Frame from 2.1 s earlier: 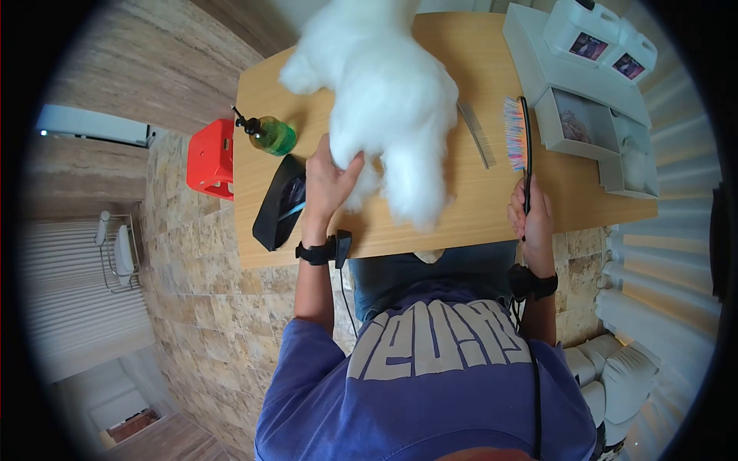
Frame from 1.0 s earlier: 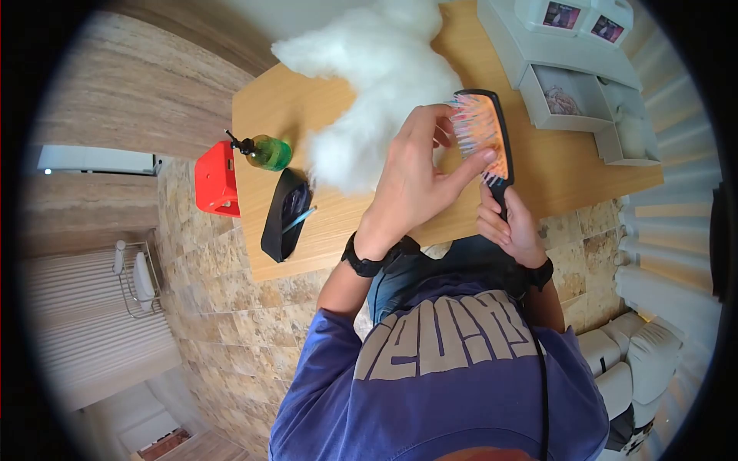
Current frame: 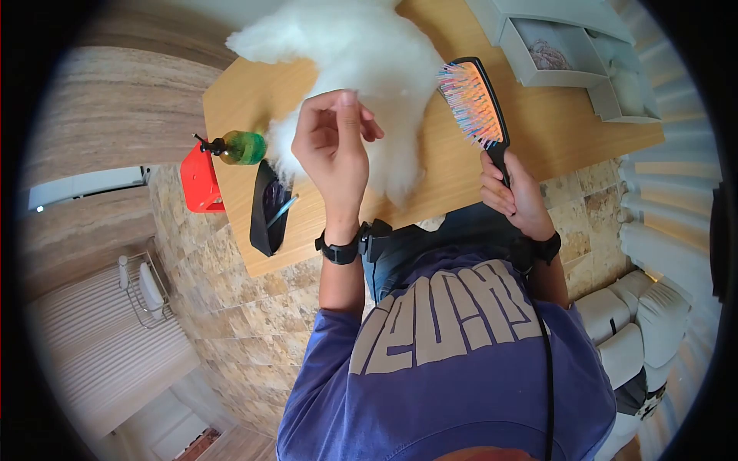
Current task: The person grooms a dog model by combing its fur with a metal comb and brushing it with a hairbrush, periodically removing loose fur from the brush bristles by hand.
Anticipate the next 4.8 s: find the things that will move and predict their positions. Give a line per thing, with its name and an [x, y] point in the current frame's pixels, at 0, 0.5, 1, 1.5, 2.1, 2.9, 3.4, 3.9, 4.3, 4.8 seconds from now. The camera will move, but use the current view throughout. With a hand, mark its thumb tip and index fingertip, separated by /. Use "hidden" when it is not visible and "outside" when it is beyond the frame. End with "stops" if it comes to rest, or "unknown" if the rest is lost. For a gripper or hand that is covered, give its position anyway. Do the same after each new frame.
black and orange paddle hairbrush: [479, 113] [457, 116] [447, 131] [495, 110] [509, 115] [480, 134] [493, 116] [485, 119] [480, 126] [479, 129]
tuft of loose white fur: [351, 99] [444, 128] [400, 122] [359, 129] [380, 141] [422, 132] [423, 145] [353, 193] [445, 146] [449, 147]
left hand: [352, 97]/[358, 97] [430, 112]/[427, 99] [399, 119]/[403, 117] [356, 121]/[359, 122] [374, 125]/[382, 131] [425, 126]/[429, 127] [419, 137]/[430, 131] [344, 186]/[341, 153] [450, 143]/[443, 120] [453, 147]/[438, 124]
right hand: [499, 145]/[500, 176] [477, 154]/[476, 179] [481, 154]/[471, 175] [504, 148]/[510, 182] [514, 152]/[520, 190] [491, 169]/[498, 200] [502, 152]/[509, 186] [498, 154]/[499, 186] [492, 161]/[497, 195] [489, 164]/[493, 196]

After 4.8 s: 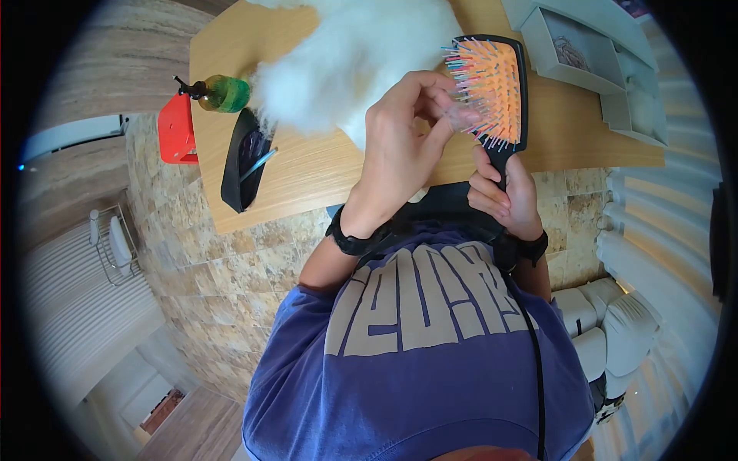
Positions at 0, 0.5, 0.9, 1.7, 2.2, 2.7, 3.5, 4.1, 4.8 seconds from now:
black and orange paddle hairbrush: [492, 104] [476, 106] [508, 94] [474, 107] [483, 94] [519, 95] [517, 109] [542, 112] [509, 96]
tuft of loose white fur: [461, 115] [448, 113] [421, 97] [458, 117] [404, 108] [350, 79] [429, 121] [438, 132] [454, 126]
left hand: [465, 116]/[454, 88] [442, 106]/[441, 101] [421, 89]/[423, 83] [456, 114]/[460, 97] [421, 96]/[421, 89] [364, 66]/[381, 82] [444, 123]/[441, 137] [443, 129]/[413, 157] [451, 126]/[451, 141]
right hand: [497, 143]/[496, 177] [486, 145]/[484, 179] [508, 135]/[511, 170] [490, 142]/[486, 177] [491, 136]/[493, 171] [517, 135]/[523, 167] [519, 149]/[529, 185] [541, 152]/[544, 189] [515, 133]/[520, 130]

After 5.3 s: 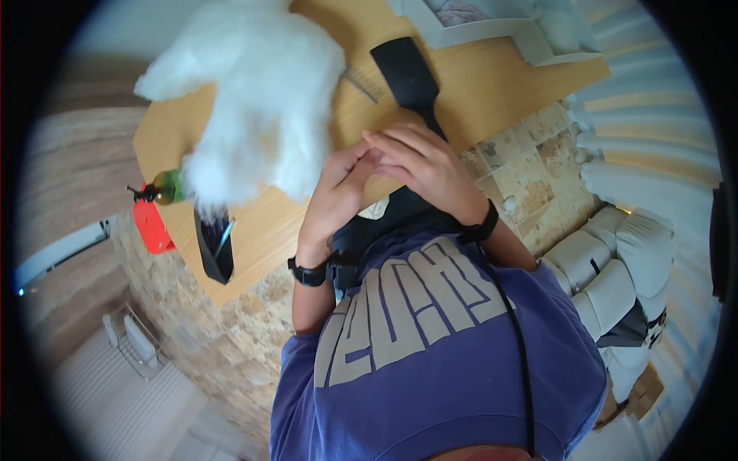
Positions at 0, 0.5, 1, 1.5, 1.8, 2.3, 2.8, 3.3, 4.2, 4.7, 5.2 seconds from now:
white fluffy dog model: [268, 78] [268, 78] [268, 78] [268, 78] [268, 78] [268, 78] [239, 70] [222, 111] [229, 95] [214, 103] [213, 99]
black and orange paddle hairbrush: [411, 83] [411, 83] [411, 83] [411, 83] [411, 83] [411, 83] [406, 83] [417, 54] outside [272, 85] outside
tuft of loose white fur: [451, 81] [533, 42] [585, 26] hidden hidden hidden hidden hidden hidden hidden hidden
left hand: [375, 149]/[393, 152] [396, 169]/[407, 164] [325, 189]/[328, 166] [285, 218]/[292, 218] [240, 218]/[239, 220] [236, 149]/[203, 143] [244, 121]/[231, 124] [250, 176]/[230, 162] [247, 170]/[227, 154] [234, 160]/[216, 147] [235, 156]/[216, 143]
right hand: [384, 169]/[370, 134] [418, 158]/[407, 141] [591, 15]/[587, 14] [568, 3]/outside [466, 40]/[461, 27] [418, 104]/[435, 93] [414, 118]/[436, 115] [427, 86]/[436, 85] [229, 27]/[250, 27] [317, 107]/[305, 73] [187, 23]/[209, 6]

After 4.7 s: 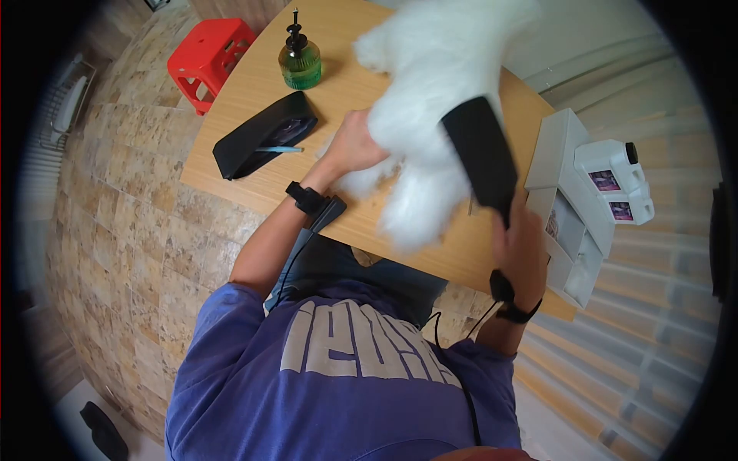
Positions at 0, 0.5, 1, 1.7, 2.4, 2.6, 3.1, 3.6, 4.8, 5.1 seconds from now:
white fluffy dog model: [436, 98] [438, 95] [432, 97] [439, 87] [440, 88] [442, 88] [439, 94] [444, 80] stops
black and orange paddle hairbrush: [484, 159] [588, 85] [484, 99] [497, 245] [569, 127] [534, 39] [478, 73] [520, 44] [569, 164] [593, 140]
left hand: [402, 143]/[402, 118] [408, 143]/[404, 115] [405, 136]/[402, 111] [408, 130]/[402, 107] [408, 138]/[405, 110] [409, 143]/[405, 112] [409, 132]/[405, 110] [417, 126]/[412, 102] [421, 123]/[413, 98] [414, 126]/[411, 101]
right hand: [499, 211]/[515, 192] [564, 123]/[564, 124] [492, 157]/[513, 137] [466, 279]/[466, 266] [560, 168]/[546, 186] [560, 78]/[539, 105] [490, 109]/[509, 135] [541, 86]/[542, 107] [573, 208]/[554, 235] [595, 185]/[570, 212]

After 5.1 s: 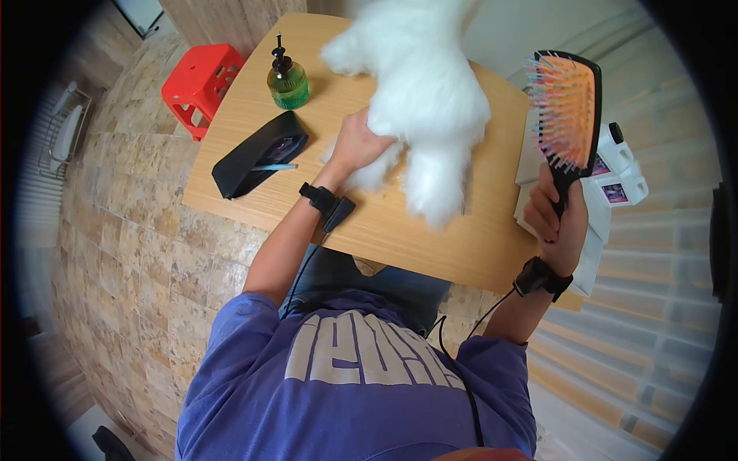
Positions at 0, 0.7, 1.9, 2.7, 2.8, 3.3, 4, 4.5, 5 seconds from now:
white fluffy dog model: [424, 83] [422, 92] [468, 147] [436, 139] [427, 137] [412, 141] [371, 123] [391, 143] [387, 138]
black and orange paddle hairbrush: [567, 122] [491, 136] [572, 235] [564, 198] [564, 193] [559, 177] [533, 147] [542, 208] [542, 195]
left hand: [398, 133]/[393, 110] [393, 141]/[389, 118] [456, 261]/[470, 240] [329, 131]/[336, 112] [330, 148]/[337, 126] [344, 169]/[350, 158] [324, 164]/[326, 154] [340, 187]/[341, 177] [350, 194]/[347, 172]
right hand: [574, 164]/[553, 194] [437, 178]/[462, 164] [444, 220]/[469, 210] [422, 188]/[446, 175] [424, 183]/[448, 169] [445, 166]/[469, 150] [480, 186]/[498, 184] [474, 220]/[481, 209] [472, 207]/[480, 198]

